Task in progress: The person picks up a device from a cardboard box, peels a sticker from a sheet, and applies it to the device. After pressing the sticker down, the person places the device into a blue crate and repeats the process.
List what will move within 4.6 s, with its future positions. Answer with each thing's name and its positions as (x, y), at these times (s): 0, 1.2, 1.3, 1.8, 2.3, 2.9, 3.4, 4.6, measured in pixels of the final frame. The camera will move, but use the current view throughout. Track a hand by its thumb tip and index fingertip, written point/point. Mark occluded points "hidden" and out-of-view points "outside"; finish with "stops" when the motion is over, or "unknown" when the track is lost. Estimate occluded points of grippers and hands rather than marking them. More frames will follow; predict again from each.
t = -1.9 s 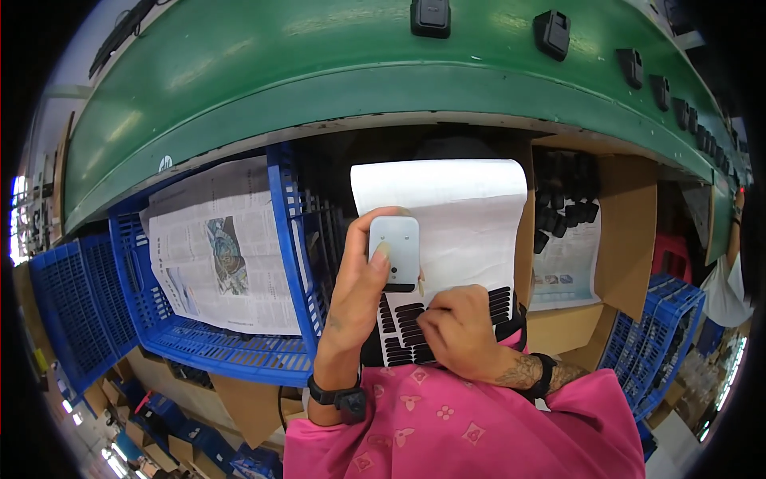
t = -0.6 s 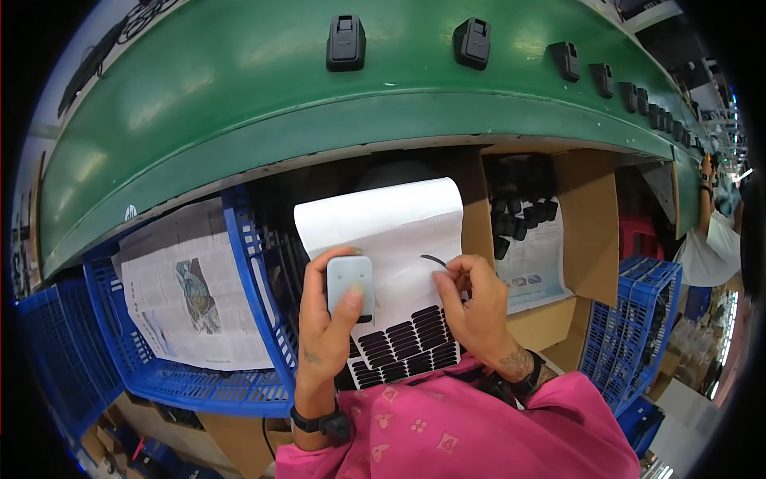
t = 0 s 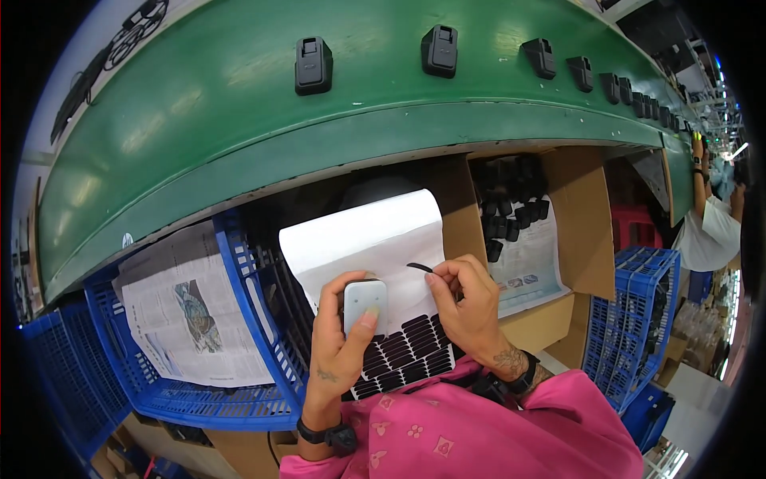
black device with grey base: (365, 308) (394, 355) (391, 351) (401, 337) (415, 330) (415, 328) (414, 327) (411, 322)
black strip sticker: (420, 267) (427, 298) (423, 292) (462, 288) (420, 329) (415, 327) hidden (414, 318)
left hand: (375, 312)/(361, 275) (414, 365)/(416, 307) (409, 360)/(407, 300) (419, 338)/(408, 299) (431, 338)/(414, 294) (431, 335)/(416, 295) (431, 333)/(414, 294) (431, 329)/(411, 290)
right hand: (433, 279)/(443, 274) (460, 293)/(462, 284) (461, 291)/(461, 285) (493, 284)/(490, 280) (450, 327)/(454, 321) (442, 327)/(446, 319) unknown

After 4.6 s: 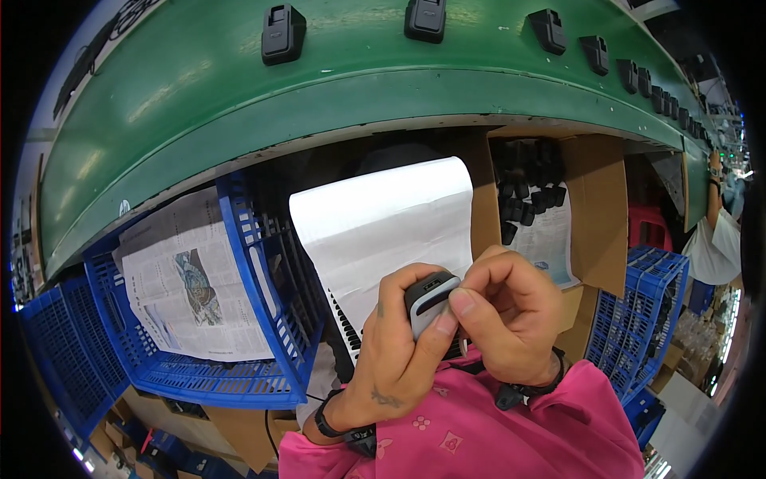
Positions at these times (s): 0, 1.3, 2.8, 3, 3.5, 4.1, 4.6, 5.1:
black device with grey base: (432, 304) (210, 231) hidden hidden (214, 202) stops
black device with grey base: (283, 34) (283, 34) (259, 128) (408, 244) (441, 238) (430, 298) (424, 305) (421, 304)
black strip sticker: hidden hidden hidden hidden hidden (430, 297) (415, 308) (413, 304)
left hand: (452, 314)/(432, 269) (222, 230)/(200, 224) (248, 92)/(269, 80) (376, 264)/(383, 202) (442, 261)/(430, 214) (435, 318)/(423, 259) (432, 320)/(417, 265) (431, 320)/(413, 266)
right hand: (460, 297)/(466, 292) (495, 215)/(494, 227) (474, 306)/(481, 285) (474, 301)/(481, 285) (501, 309)/(509, 309) (459, 292)/(468, 287) (445, 307)/(451, 299) (439, 303)/(443, 297)

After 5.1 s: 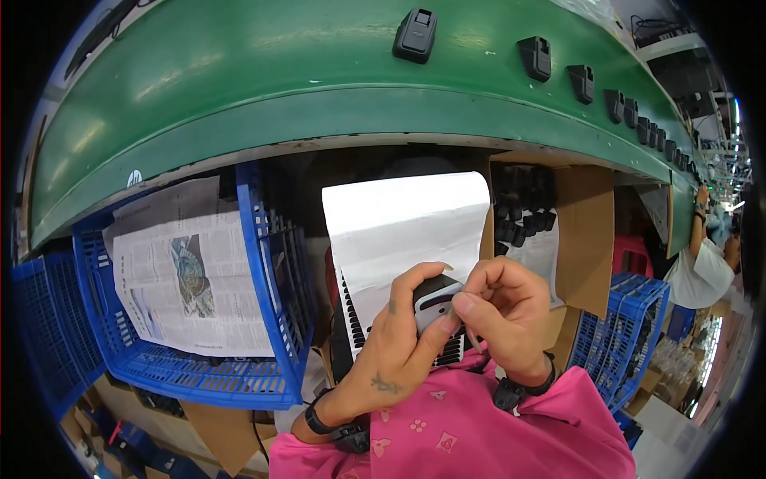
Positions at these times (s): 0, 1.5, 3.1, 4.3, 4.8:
black device with grey base: (227, 186) (246, 176) hidden (227, 184) (227, 184)
black device with grey base: (437, 304) (481, 273) (472, 276) (396, 283) (400, 277)
black strip sticker: (437, 301) (463, 257) (465, 257) (366, 285) (370, 291)
left hand: (451, 317)/(435, 267) (250, 174)/(242, 168) (220, 198)/(237, 212) (400, 286)/(395, 247) (321, 260)/(385, 225)
right hand: (465, 298)/(467, 294) (474, 251)/(457, 253) (475, 258)/(458, 248) (448, 316)/(457, 305) (423, 329)/(425, 316)

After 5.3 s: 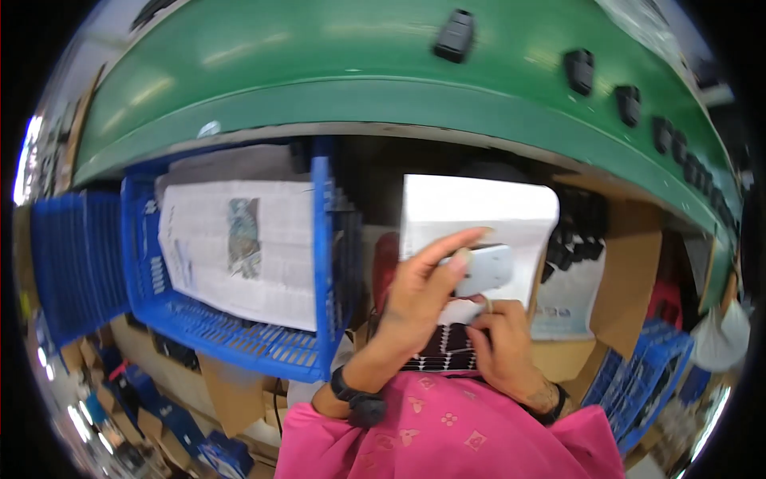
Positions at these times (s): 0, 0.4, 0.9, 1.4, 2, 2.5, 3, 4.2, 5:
black device with grey base: (480, 269) (478, 266) (498, 306) (498, 306) (497, 304) (495, 303) (476, 289) (266, 169) (287, 147)
black strip sticker: hidden (521, 310) (506, 300) (503, 297) (501, 295) (494, 291) hidden hidden hidden
left hand: (462, 253)/(476, 232) (499, 291)/(487, 230) (509, 319)/(498, 278) (510, 320)/(497, 278) (510, 320)/(498, 277) (506, 316)/(494, 277) (483, 323)/(474, 240) (274, 172)/(275, 173) (310, 139)/(279, 132)
right hand: (473, 332)/(478, 326) (536, 311)/(541, 310) (529, 301)/(532, 297) (528, 298)/(530, 293) (525, 290)/(529, 293) (521, 288)/(526, 286) (497, 310)/(477, 280) (508, 279)/(502, 272) (526, 287)/(522, 284)

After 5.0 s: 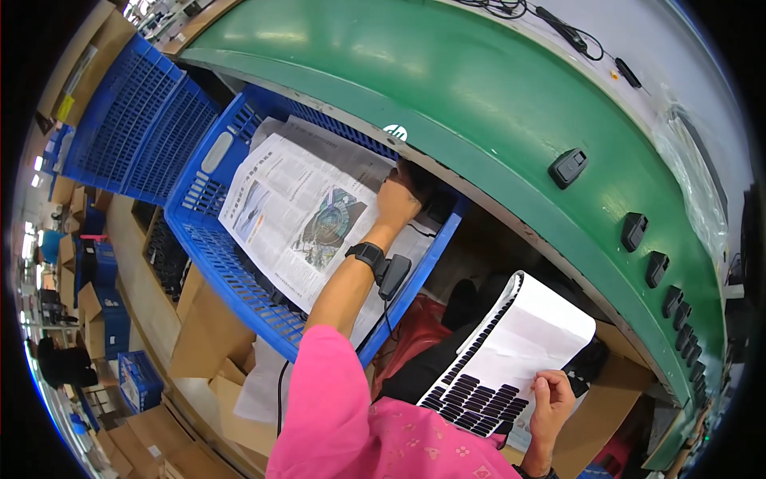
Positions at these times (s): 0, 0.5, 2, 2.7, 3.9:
black device with grey base: (567, 168) (567, 168) (530, 344) (520, 386) (514, 381)
left hand: (432, 185)/(410, 162) (420, 189)/(408, 175) (540, 357)/(545, 328) (540, 391)/(546, 363) (535, 386)/(537, 359)
right hand: (542, 381)/(539, 378) (538, 376)/(536, 375) (509, 404)/(516, 405) (557, 384)/(561, 386) (553, 376)/(560, 378)

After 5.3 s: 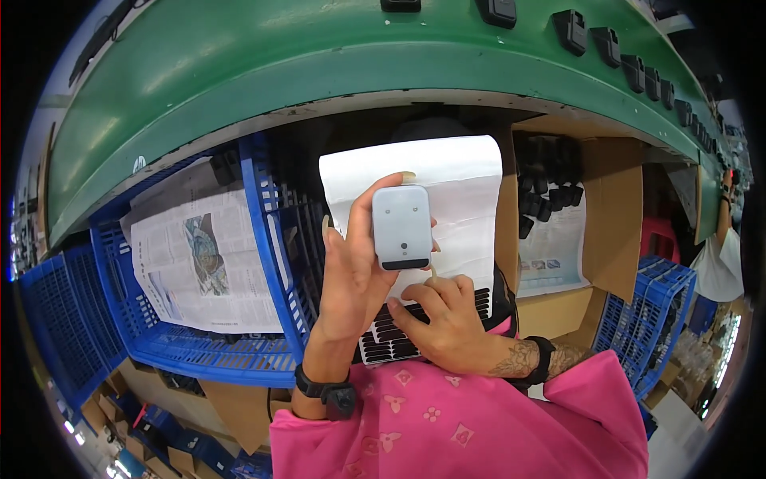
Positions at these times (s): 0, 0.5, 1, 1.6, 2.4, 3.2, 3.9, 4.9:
black device with grey base: (402, 226) (413, 245) (451, 293) (450, 290) (452, 289) (448, 271) (411, 274) (191, 181)
black strip sticker: (405, 263) (434, 280) hidden hidden hidden hidden (413, 312) hidden
black strip sticker: hidden hidden (459, 285) (456, 282) (453, 278) (447, 261) (411, 250) hidden
left hand: (314, 225)/(401, 181) (423, 262)/(406, 200) (468, 307)/(458, 249) (472, 303)/(459, 257) (452, 293)/(460, 254) (442, 275)/(449, 244) (395, 259)/(405, 218) (209, 204)/(207, 187)
right hand: (411, 320)/(400, 301) (449, 339)/(456, 328) (484, 297)/(491, 287) (480, 291)/(486, 285) (477, 284)/(483, 279) (480, 261)/(489, 261) (460, 239)/(453, 260) (511, 229)/(508, 241)

